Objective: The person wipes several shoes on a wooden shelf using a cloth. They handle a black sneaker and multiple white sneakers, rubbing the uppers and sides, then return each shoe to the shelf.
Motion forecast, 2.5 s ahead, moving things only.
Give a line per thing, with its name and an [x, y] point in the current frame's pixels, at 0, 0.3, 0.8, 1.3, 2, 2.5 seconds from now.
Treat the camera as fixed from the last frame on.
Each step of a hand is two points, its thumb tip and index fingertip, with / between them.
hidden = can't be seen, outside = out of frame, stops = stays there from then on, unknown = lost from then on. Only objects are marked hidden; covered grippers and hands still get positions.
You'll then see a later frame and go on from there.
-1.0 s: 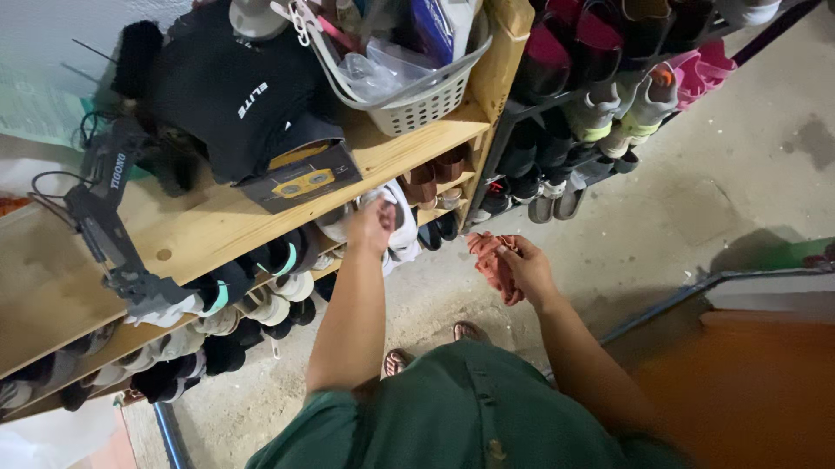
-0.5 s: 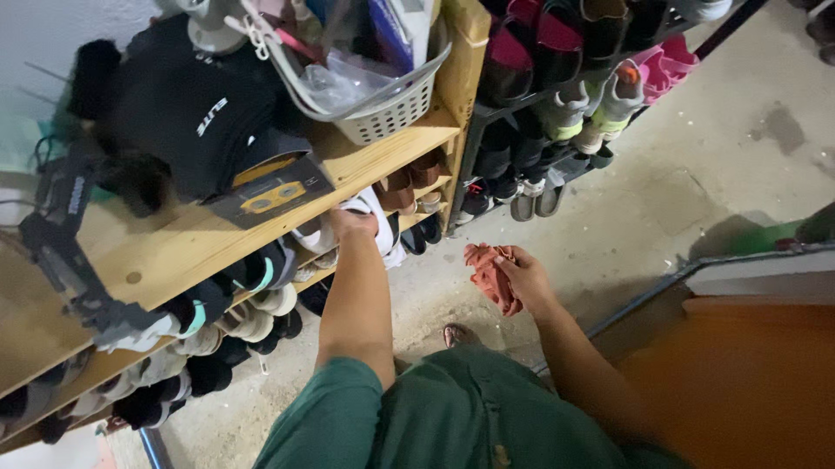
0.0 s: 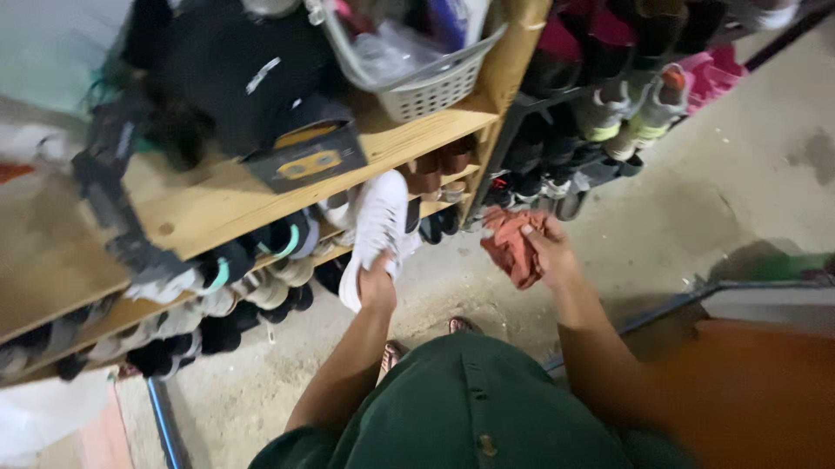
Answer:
white lace-up sneaker: [376, 234] [371, 251] [375, 266] [373, 282] [375, 276] [412, 255]
orange-red cloth: [511, 245] [476, 208] [444, 208] [478, 219] [335, 306] [390, 299]
left hand: [387, 250]/[385, 239] [366, 280]/[369, 266] [273, 294]/[357, 261] [418, 338]/[404, 290] [413, 330]/[413, 292] [438, 330]/[439, 293]
right hand: [525, 226]/[522, 215] [490, 200]/[486, 191] [456, 210]/[455, 194] [480, 222]/[473, 224] [355, 343]/[341, 344] [397, 332]/[387, 323]

